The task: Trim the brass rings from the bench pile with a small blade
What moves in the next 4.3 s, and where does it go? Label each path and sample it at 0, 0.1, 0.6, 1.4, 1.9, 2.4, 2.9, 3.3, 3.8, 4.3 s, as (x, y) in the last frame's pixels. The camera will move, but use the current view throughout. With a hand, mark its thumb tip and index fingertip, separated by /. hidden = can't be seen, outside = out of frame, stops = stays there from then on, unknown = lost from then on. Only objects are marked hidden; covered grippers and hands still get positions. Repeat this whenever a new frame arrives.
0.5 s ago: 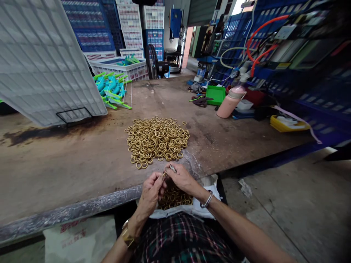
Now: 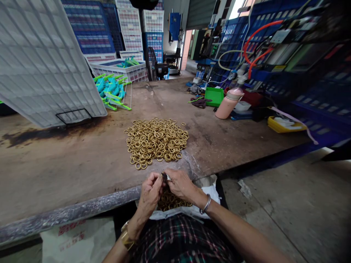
small blade with white handle: (167, 178) (167, 178) (182, 158) (176, 162) (170, 164) (170, 163) (167, 174) (167, 173) (172, 168) (177, 159)
brass ring: (163, 176) (163, 176) (167, 182) hidden hidden hidden hidden hidden hidden hidden
brass ring: hidden hidden hidden (167, 164) (162, 168) (163, 170) (162, 170) (163, 172) (169, 178) (159, 174)
left hand: (163, 175)/(163, 183) (163, 176)/(163, 184) (167, 180)/(170, 189) (162, 166)/(162, 164) (161, 166)/(161, 170) (163, 170)/(164, 176) (162, 170)/(162, 176) (162, 171)/(161, 178) (166, 177)/(164, 185) (158, 174)/(158, 173)
right hand: (171, 181)/(166, 181) (171, 181)/(166, 181) (183, 161)/(180, 158) (171, 163)/(170, 166) (164, 165)/(165, 169) (165, 165)/(164, 170) (169, 175)/(165, 174) (170, 174)/(166, 172) (175, 171)/(171, 168) (179, 159)/(177, 157)

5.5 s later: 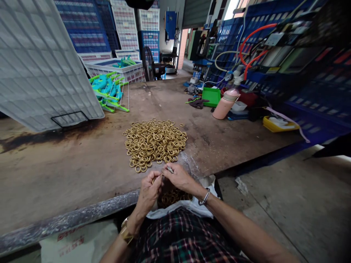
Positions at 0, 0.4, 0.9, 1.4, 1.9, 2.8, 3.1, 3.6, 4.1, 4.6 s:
small blade with white handle: (169, 169) (172, 169) (166, 176) (178, 162) (178, 160) (173, 166) (171, 167) (171, 168) (166, 178) (174, 166)
brass ring: (163, 175) (163, 172) (162, 175) (161, 179) (155, 185) hidden hidden hidden hidden hidden
right hand: (163, 171)/(165, 176) (166, 169)/(165, 174) (169, 179)/(165, 178) (178, 164)/(175, 159) (178, 162)/(176, 160) (166, 170)/(165, 171) (164, 170)/(166, 174) (164, 170)/(167, 177) (169, 179)/(165, 178) (177, 169)/(173, 167)

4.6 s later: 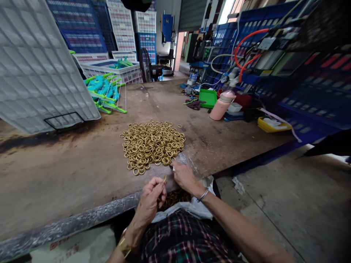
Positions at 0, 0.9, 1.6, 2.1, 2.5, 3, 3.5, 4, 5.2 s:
small blade with white handle: (173, 167) (180, 160) (172, 175) (175, 176) (174, 180) (171, 182) (171, 164) (175, 161) (177, 173)
brass ring: hidden hidden (163, 176) (167, 179) (167, 180) (170, 177) (166, 209) hidden hidden
left hand: (163, 180)/(163, 184) (158, 178)/(158, 176) (160, 176)/(161, 180) (167, 180)/(168, 185) (167, 179)/(168, 186) (171, 181)/(170, 189) (169, 196)/(170, 199) (166, 196)/(165, 196) (167, 188)/(169, 185)
right hand: (176, 170)/(172, 168) (178, 161)/(175, 160) (166, 173)/(163, 174) (168, 175)/(169, 182) (172, 180)/(169, 183) (174, 183)/(169, 181) (172, 165)/(170, 161) (174, 161)/(172, 162) (170, 182)/(170, 180)

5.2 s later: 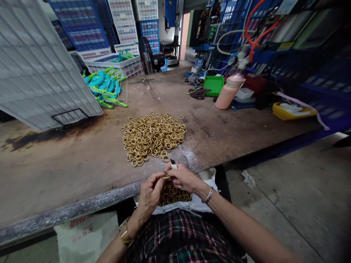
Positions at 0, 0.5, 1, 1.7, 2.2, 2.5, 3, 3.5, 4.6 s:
small blade with white handle: (174, 165) (170, 170) (168, 176) (167, 168) (169, 159) (168, 167) (166, 166) (166, 172) (161, 176)
brass ring: (166, 177) (163, 177) (161, 175) (163, 179) (151, 181) (151, 185) hidden hidden hidden
brass ring: (166, 159) (166, 159) (166, 159) (166, 159) (165, 160) (160, 167) (156, 171) (157, 172) (156, 174)
left hand: (163, 179)/(166, 176) (164, 176)/(165, 182) (160, 175)/(161, 181) (163, 181)/(164, 188) (152, 173)/(154, 175) (154, 169)/(156, 171) (157, 172)/(159, 177) (156, 172)/(158, 178) (156, 174)/(157, 183)
right hand: (166, 173)/(166, 171) (164, 172)/(167, 178) (168, 178)/(165, 180) (173, 171)/(168, 168) (171, 160)/(169, 158) (169, 168)/(164, 166) (159, 167)/(161, 173) (164, 172)/(162, 176) (164, 180)/(160, 178)

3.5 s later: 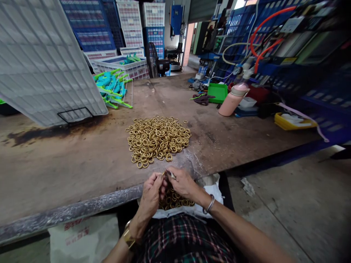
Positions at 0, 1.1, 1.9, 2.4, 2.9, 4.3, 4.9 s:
small blade with white handle: (172, 175) (166, 179) (172, 157) (172, 171) (172, 169) (167, 178) (171, 169)
brass ring: hidden hidden hidden (164, 170) (164, 174) (163, 176) (168, 182)
left hand: (162, 175)/(164, 181) (163, 177)/(163, 186) (160, 177)/(161, 176) (162, 171)/(162, 173) (163, 174)/(165, 179) (162, 174)/(161, 182) (165, 181)/(165, 190)
right hand: (169, 176)/(167, 179) (169, 183)/(165, 182) (172, 157)/(172, 156) (169, 171)/(165, 170) (165, 169)/(167, 178) (171, 180)/(166, 177) (176, 172)/(172, 168)

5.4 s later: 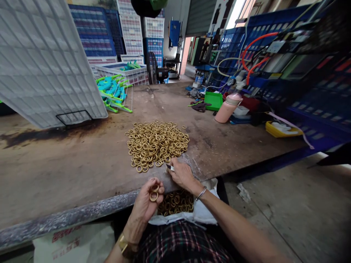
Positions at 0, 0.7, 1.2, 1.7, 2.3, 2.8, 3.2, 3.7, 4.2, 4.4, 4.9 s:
small blade with white handle: (171, 167) (170, 174) (170, 179) (167, 181) (176, 159) (174, 170) (175, 172) (171, 176) (172, 176) (166, 182) (164, 182)
brass ring: (168, 169) (163, 179) (164, 179) (165, 178) (166, 188) hidden hidden hidden hidden hidden hidden
brass ring: hidden (174, 158) (174, 158) (174, 158) (171, 165) (168, 170) (164, 178) (163, 182) (165, 179) stops
left hand: (157, 179)/(157, 181) (162, 178)/(163, 184) (164, 178)/(164, 184) (165, 178)/(165, 186) (165, 183)/(165, 188) (161, 178)/(160, 180) (161, 178)/(162, 184) stops
right hand: (171, 169)/(171, 165) (164, 175)/(165, 177) (169, 180)/(166, 181) (170, 185)/(165, 181) (175, 160)/(178, 158) (171, 170)/(167, 169) (167, 171)/(167, 178) (164, 176)/(165, 180) (167, 176)/(164, 179) (169, 186)/(164, 184) (167, 183)/(164, 180)

